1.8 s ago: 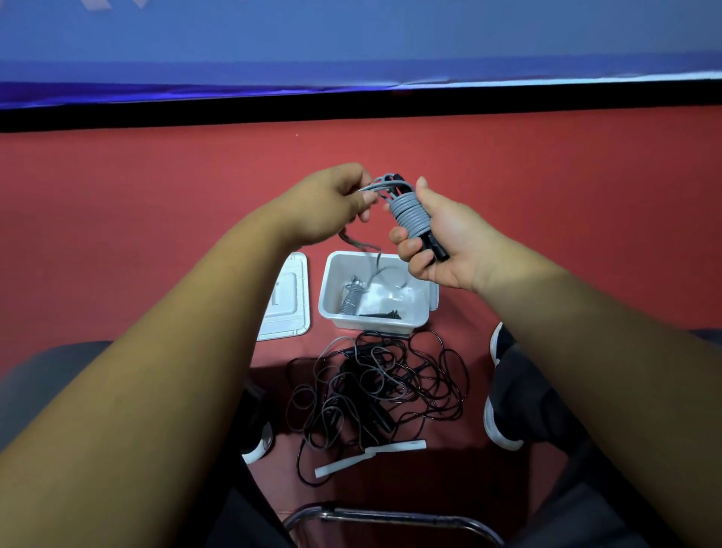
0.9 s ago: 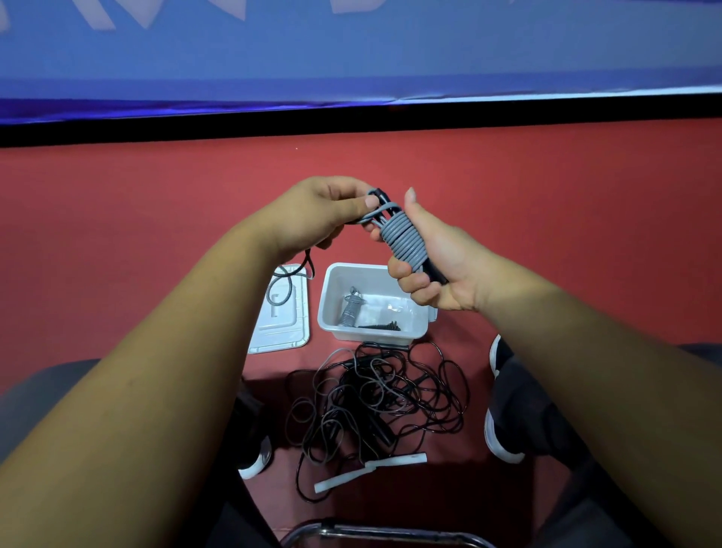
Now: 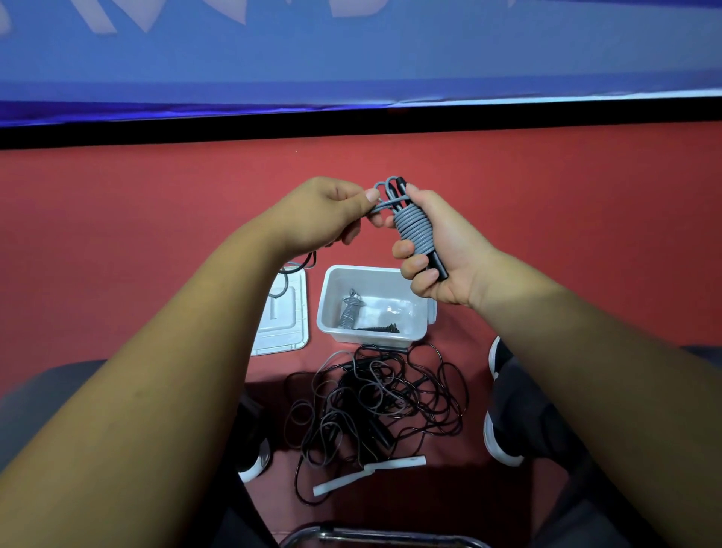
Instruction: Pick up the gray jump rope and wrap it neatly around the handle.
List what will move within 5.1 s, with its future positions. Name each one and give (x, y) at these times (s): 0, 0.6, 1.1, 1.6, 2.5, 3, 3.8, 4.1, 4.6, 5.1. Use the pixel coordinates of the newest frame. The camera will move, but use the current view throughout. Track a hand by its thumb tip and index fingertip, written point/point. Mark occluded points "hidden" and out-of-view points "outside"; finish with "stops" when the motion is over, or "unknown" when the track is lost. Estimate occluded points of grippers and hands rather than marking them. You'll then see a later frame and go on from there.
gray jump rope with black handles: (414, 227) (422, 221) (400, 269) (391, 281) (416, 233) (420, 229) (403, 274) (393, 305) (398, 284) (411, 252)
left hand: (375, 190)/(374, 222) (372, 240)/(373, 237) (358, 262)/(373, 261) (376, 231)/(380, 224) (374, 209)/(373, 223) (373, 230)/(364, 239) (359, 259)/(370, 261) (379, 261)/(383, 254) (367, 232)/(374, 225) (378, 227)/(367, 232)
right hand: (405, 187)/(390, 225) (411, 189)/(399, 228) (380, 246)/(337, 295) (366, 259)/(359, 277) (417, 182)/(392, 223) (410, 192)/(395, 224) (379, 247)/(363, 292) (355, 280)/(381, 348) (369, 256)/(364, 280) (404, 209)/(385, 241)

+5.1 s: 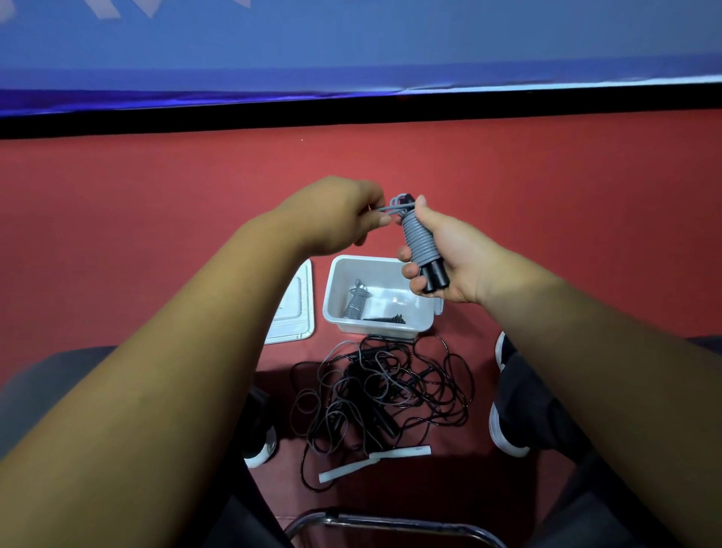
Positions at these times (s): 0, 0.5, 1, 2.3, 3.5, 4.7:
gray jump rope with black handles: (420, 241) (433, 220) (414, 251) (418, 262) (420, 237) (410, 242)
left hand: (386, 215)/(375, 220) (387, 191)/(382, 215) (367, 243)/(368, 250) (392, 219)/(406, 214) (384, 185)/(385, 188) (377, 204)/(388, 202)
right hand: (413, 196)/(393, 229) (431, 167)/(414, 217) (391, 209)/(371, 264) (388, 243)/(391, 239) (417, 187)/(403, 201) (406, 197)/(393, 200)

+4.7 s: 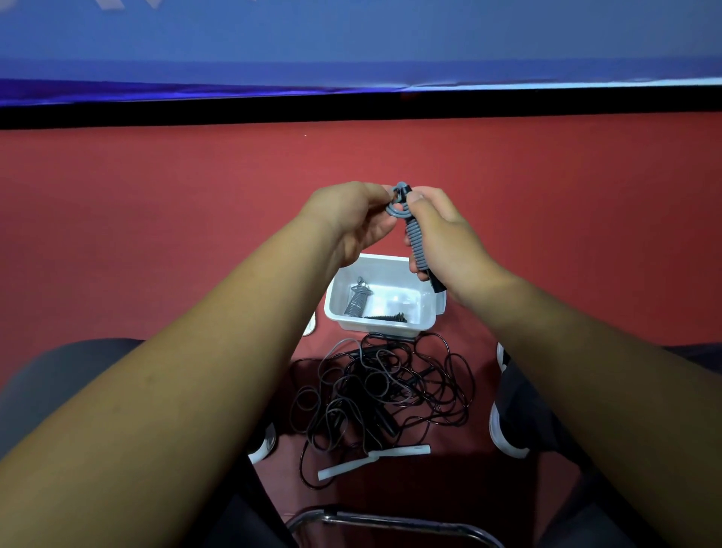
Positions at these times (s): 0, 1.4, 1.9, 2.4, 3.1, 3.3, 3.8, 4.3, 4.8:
gray jump rope with black handles: (416, 240) (415, 257) (418, 263) stops
left hand: (383, 201)/(395, 199) (388, 221)/(391, 218) (381, 229)/(388, 226) (390, 226)/(391, 230) (398, 213)/(406, 200) (399, 223)/(406, 211) (402, 225)/(406, 220) (392, 220)/(404, 218) (389, 225)/(390, 221)
right hand: (413, 194)/(399, 197) (406, 217)/(398, 231) (408, 225)/(394, 255) (414, 222)/(405, 263) (413, 233)/(404, 259) (413, 235)/(405, 258) (408, 224)/(401, 262) (407, 210)/(404, 259) (401, 221)/(404, 261)

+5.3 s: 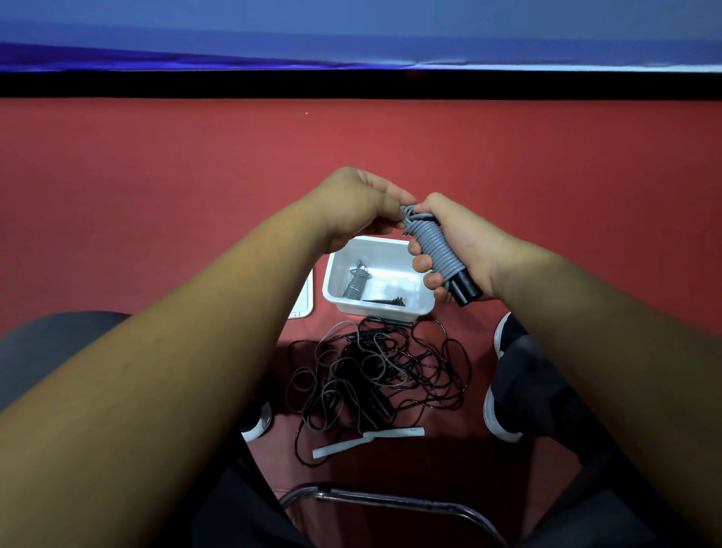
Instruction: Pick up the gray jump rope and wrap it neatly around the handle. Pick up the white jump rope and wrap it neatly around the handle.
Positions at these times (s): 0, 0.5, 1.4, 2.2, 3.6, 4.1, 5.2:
gray jump rope with black handles: (437, 249) (429, 246) (434, 226) (430, 227) (382, 236) (387, 269) (378, 284)
left hand: (393, 222)/(407, 212) (391, 218)/(401, 208) (370, 197)/(373, 190) (393, 180)/(385, 189) (367, 203)/(367, 205) (341, 245)/(343, 251) (342, 328)/(339, 338)
right hand: (411, 216)/(419, 249) (404, 193)/(408, 246) (422, 182)/(410, 211) (424, 181)/(406, 215) (383, 240)/(373, 248) (385, 266)/(388, 272) (389, 334)/(387, 341)

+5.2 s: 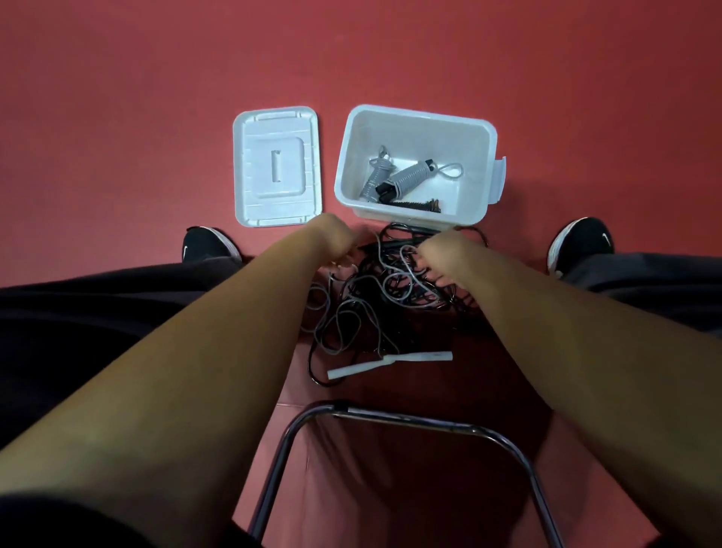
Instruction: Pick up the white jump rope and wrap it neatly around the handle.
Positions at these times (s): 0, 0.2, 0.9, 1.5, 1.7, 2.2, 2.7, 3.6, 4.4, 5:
jump rope with white handles: (388, 356) (388, 356) (393, 375) hidden hidden hidden hidden (416, 52) outside (634, 97)
left hand: (362, 242)/(357, 255) (364, 246)/(361, 257) (383, 174)/(381, 179) unknown
right hand: (422, 251)/(418, 258) (419, 275)/(417, 274) (420, 205)/(446, 206) unknown

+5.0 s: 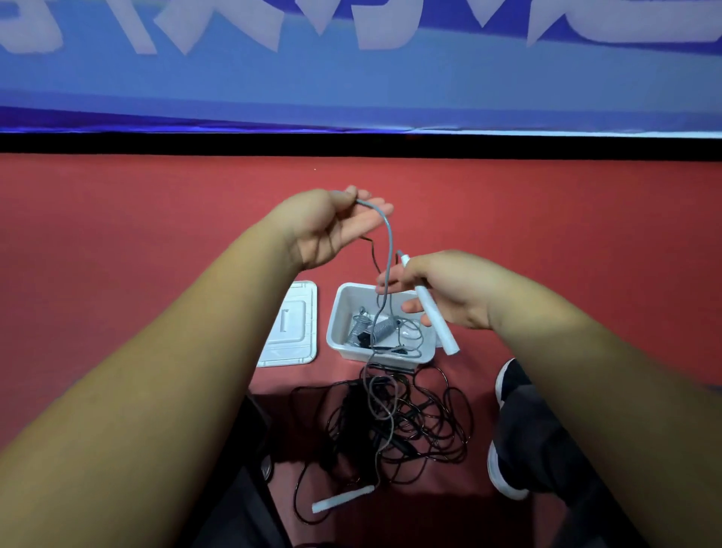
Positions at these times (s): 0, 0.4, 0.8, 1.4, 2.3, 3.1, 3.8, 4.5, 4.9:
jump rope with white handles: (428, 305) (425, 272) (447, 235) (444, 293) (434, 230) (414, 274) (456, 280) (427, 290) (424, 296)
left hand: (354, 195)/(369, 200) (341, 226)/(356, 233) (374, 313)/(388, 314) (375, 222)/(386, 224) (383, 294)/(388, 306) (341, 228)/(361, 221) (388, 249)/(404, 264) (333, 238)/(329, 250) (380, 255)/(405, 230)
right hand: (392, 284)/(382, 290) (394, 232)/(387, 236) (454, 180)/(447, 176) (406, 261)/(396, 268) (447, 196)/(440, 193) (396, 240)/(388, 247) (436, 238)/(422, 241) (413, 227)/(395, 272) (416, 215)/(390, 276)

